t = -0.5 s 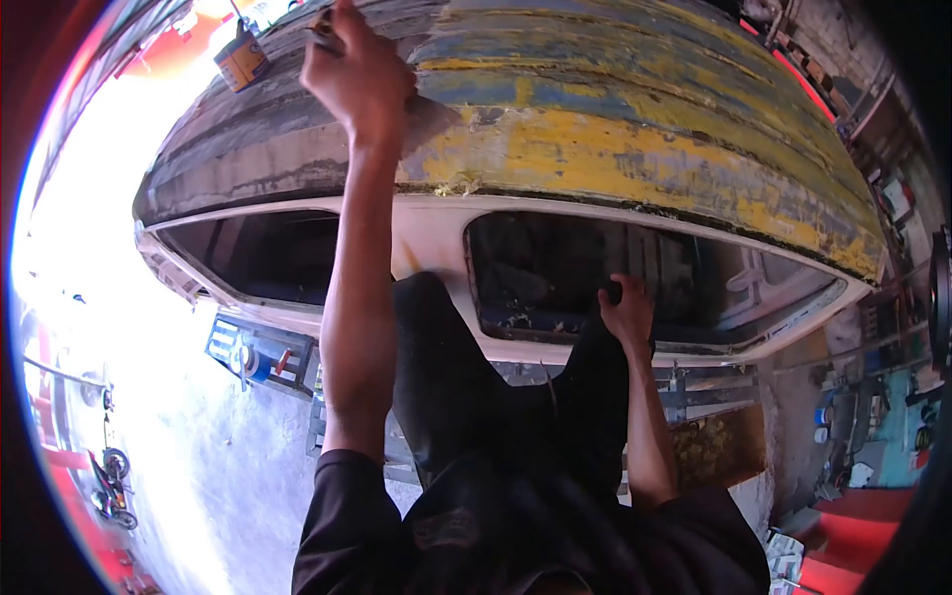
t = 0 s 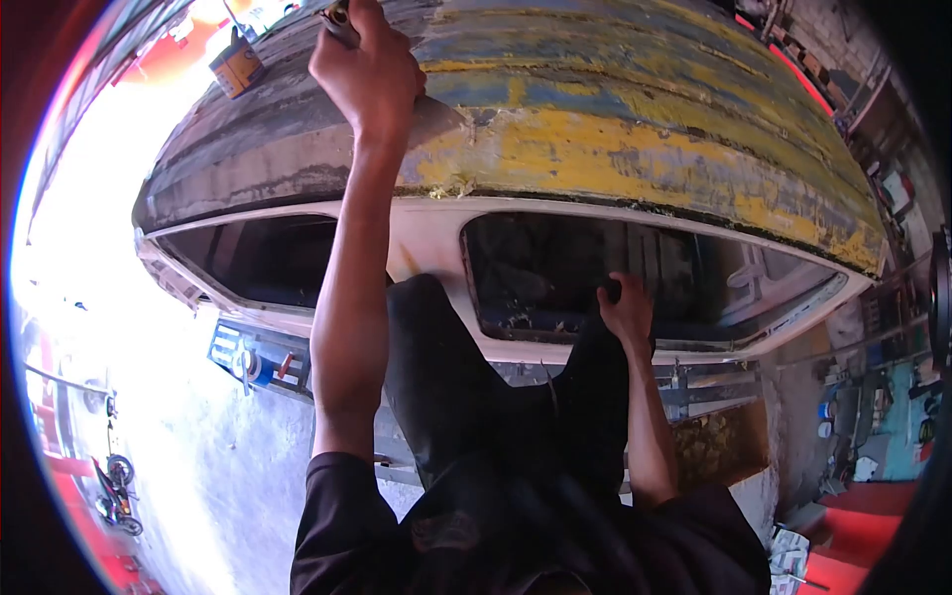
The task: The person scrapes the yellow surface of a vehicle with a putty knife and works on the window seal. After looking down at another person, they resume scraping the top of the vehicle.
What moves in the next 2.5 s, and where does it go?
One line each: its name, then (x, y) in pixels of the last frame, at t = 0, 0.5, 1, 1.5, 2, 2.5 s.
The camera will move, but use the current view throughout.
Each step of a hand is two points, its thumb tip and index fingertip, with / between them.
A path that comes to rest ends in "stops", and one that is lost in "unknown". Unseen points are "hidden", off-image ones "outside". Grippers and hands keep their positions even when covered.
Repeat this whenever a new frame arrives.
metal putty knife: (427, 113) (435, 110) (439, 106) (456, 140) (442, 147) (432, 159)
left hand: outside/(385, 17) outside/(393, 3) outside/(407, 4) outside/(445, 28) (398, 7)/(415, 48) (400, 17)/(414, 63)
right hand: (602, 291)/(614, 275) (602, 291)/(613, 276) (604, 292)/(617, 277) (604, 291)/(616, 276) (601, 291)/(614, 275) (598, 311)/(610, 292)

